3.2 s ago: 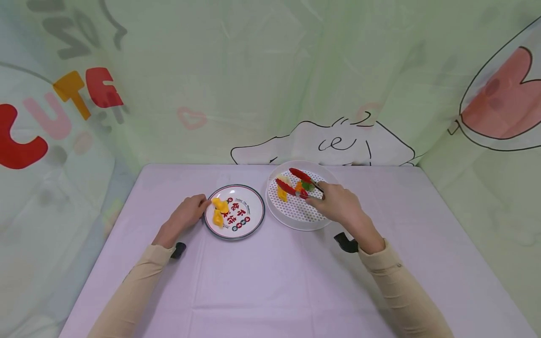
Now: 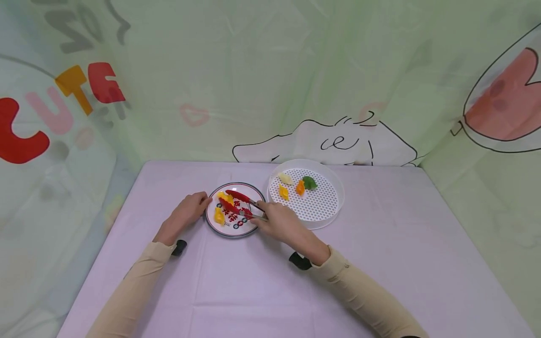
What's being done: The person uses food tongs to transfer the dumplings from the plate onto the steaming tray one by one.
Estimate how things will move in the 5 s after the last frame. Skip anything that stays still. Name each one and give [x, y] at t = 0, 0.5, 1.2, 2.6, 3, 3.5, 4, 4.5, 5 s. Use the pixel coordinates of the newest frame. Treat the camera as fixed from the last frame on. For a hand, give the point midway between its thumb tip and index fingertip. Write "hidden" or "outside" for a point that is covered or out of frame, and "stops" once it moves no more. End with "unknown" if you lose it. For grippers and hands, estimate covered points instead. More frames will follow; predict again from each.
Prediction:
red-tipped metal food tongs: [247, 207] [258, 201] [296, 196] [321, 209] [321, 208] [318, 198] [304, 190] [273, 201] [252, 214]
yellow dumpling: [226, 198] [235, 190] [273, 182] [298, 202] stops
right hand: [266, 214] [279, 210] [317, 205] [343, 216] [343, 215] [341, 206] [327, 199] [294, 210] [272, 221]

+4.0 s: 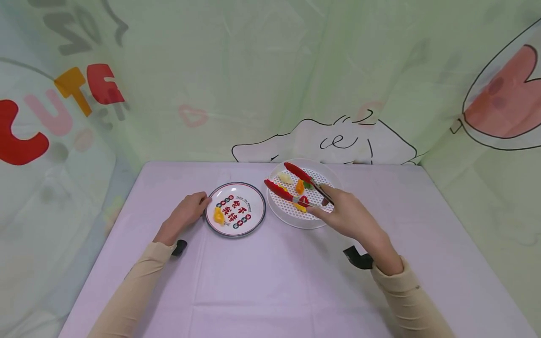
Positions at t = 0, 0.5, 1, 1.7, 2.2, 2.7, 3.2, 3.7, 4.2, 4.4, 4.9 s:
red-tipped metal food tongs: [303, 190] [272, 201] [251, 214] [248, 217] [248, 219] [249, 218] [251, 218] [254, 216] [258, 212] [263, 211] [273, 206]
yellow dumpling: [219, 216] [219, 216] [219, 216] [219, 216] [224, 208] [225, 207] [229, 206] [231, 204] [235, 200] [240, 198] [249, 192]
right hand: [326, 198] [293, 209] [271, 220] [268, 223] [267, 226] [268, 225] [269, 225] [272, 223] [277, 220] [281, 218] [291, 214]

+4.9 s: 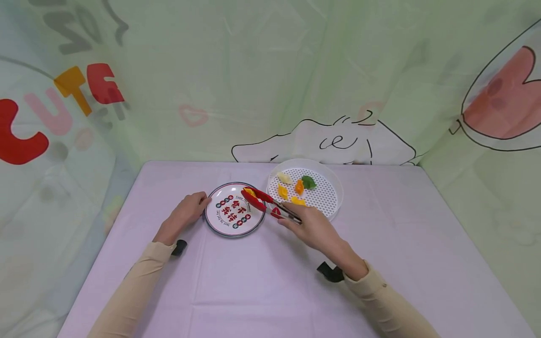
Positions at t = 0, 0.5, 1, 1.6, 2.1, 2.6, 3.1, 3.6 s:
red-tipped metal food tongs: [273, 207] [285, 201] [304, 196] [327, 197] [331, 199] [330, 199] [333, 197] [319, 189]
yellow dumpling: [249, 192] [261, 186] [281, 180] [307, 182] [313, 188] [314, 192] stops
right hand: [291, 214] [304, 210] [323, 205] [347, 205] [352, 207] [351, 208] [354, 207] [339, 198]

